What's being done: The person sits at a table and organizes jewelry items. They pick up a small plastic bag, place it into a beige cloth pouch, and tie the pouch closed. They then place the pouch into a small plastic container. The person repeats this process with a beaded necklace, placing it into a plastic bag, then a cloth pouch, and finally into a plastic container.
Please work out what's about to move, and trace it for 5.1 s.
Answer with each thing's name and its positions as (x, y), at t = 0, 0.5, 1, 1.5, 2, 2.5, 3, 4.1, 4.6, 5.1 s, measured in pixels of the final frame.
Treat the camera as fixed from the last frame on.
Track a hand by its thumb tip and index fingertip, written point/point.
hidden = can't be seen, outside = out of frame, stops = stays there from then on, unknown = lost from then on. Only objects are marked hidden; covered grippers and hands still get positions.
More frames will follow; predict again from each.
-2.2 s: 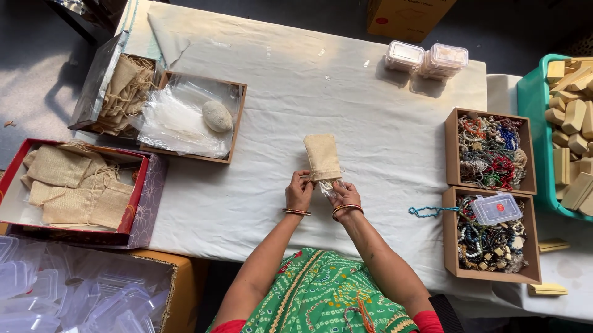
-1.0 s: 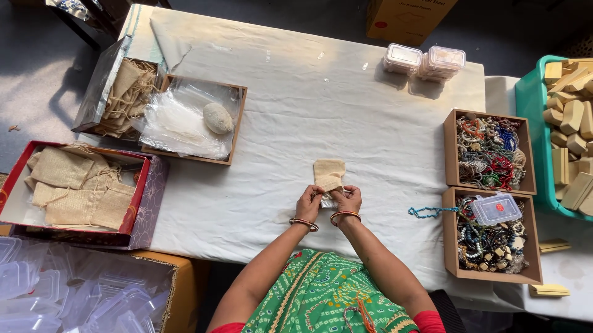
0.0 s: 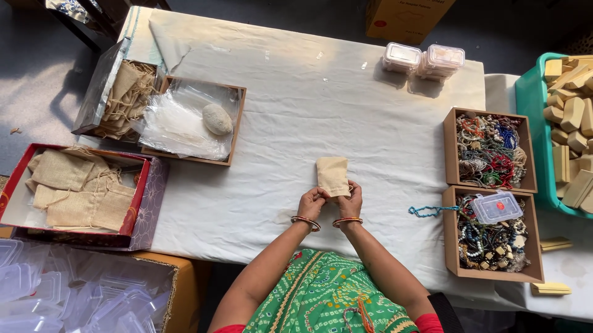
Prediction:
left hand: (324, 200)/(328, 197) (314, 203)/(312, 188) (322, 203)/(318, 194) (325, 202)/(316, 185) (316, 205)/(324, 186) (330, 210)/(329, 196) (317, 194)/(322, 190) (324, 194)/(317, 176) (328, 179)/(328, 171) (330, 193)/(326, 164)
right hand: (336, 192)/(346, 180) (332, 194)/(326, 185) (338, 202)/(334, 198) (332, 202)/(330, 187) (327, 189)/(328, 183) (343, 204)/(339, 187) (339, 199)/(337, 194) (335, 187)/(340, 178) (331, 193)/(326, 186) (333, 182)/(339, 173)

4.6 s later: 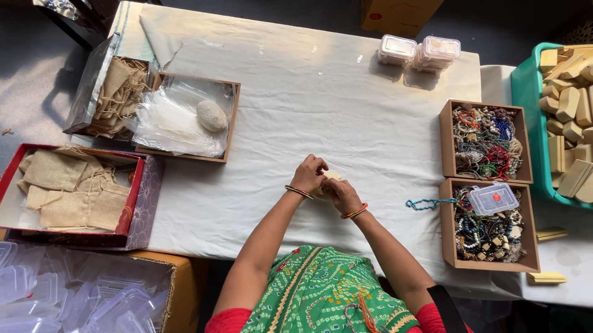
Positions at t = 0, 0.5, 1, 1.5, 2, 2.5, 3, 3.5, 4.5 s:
beige cloth drawstring pouch: (327, 182) (325, 177) (325, 179) (324, 175) (326, 177) (327, 187) (324, 187) (326, 189) (323, 199)
left hand: (326, 176)/(325, 169) (327, 191)/(323, 162) (319, 178)/(318, 171) (322, 179)/(326, 165) (327, 186)/(321, 177) (330, 183)/(324, 178) (323, 184)/(319, 183) (322, 175)/(317, 162) (266, 192)/(249, 173)
right hand: (329, 191)/(323, 184) (330, 180)/(336, 171) (326, 189)/(324, 179) (327, 176)/(328, 168) (333, 176)/(332, 171) (332, 186)/(330, 174) (334, 185)/(338, 185) (334, 177)/(337, 177) (327, 184)/(328, 186)

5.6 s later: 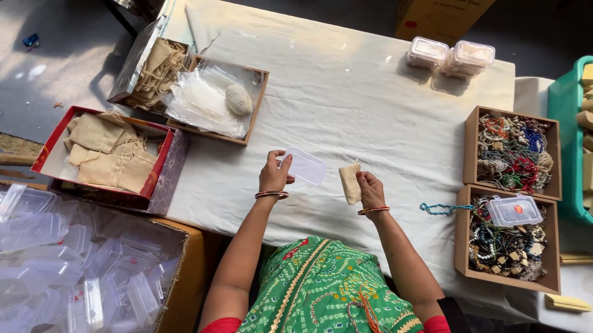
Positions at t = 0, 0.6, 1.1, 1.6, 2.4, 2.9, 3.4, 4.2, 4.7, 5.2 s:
beige cloth drawstring pouch: (350, 183) (352, 156) (355, 156) (346, 174) (336, 177) (338, 180) (342, 182) hidden hidden hidden
small clear plastic container with lid: (304, 166) (337, 169) (346, 177) (338, 176) (339, 173) (342, 176) (343, 178) (345, 179) (346, 174) (350, 165)
left hand: (290, 156)/(283, 152) (322, 181)/(337, 152) (334, 188)/(332, 159) (330, 190)/(333, 155) (326, 194)/(324, 150) (331, 194)/(326, 153) (336, 186)/(329, 149) (328, 182)/(336, 176) (337, 182)/(339, 163) (339, 169)/(346, 146)
right hand: (361, 172)/(353, 174) (349, 174)/(354, 158) (358, 167)/(356, 157) (355, 178)/(354, 164) (347, 177)/(346, 170) (340, 192)/(340, 181) (346, 189)/(345, 187) (347, 198)/(357, 189) (356, 183)/(361, 160) (359, 174)/(369, 146)

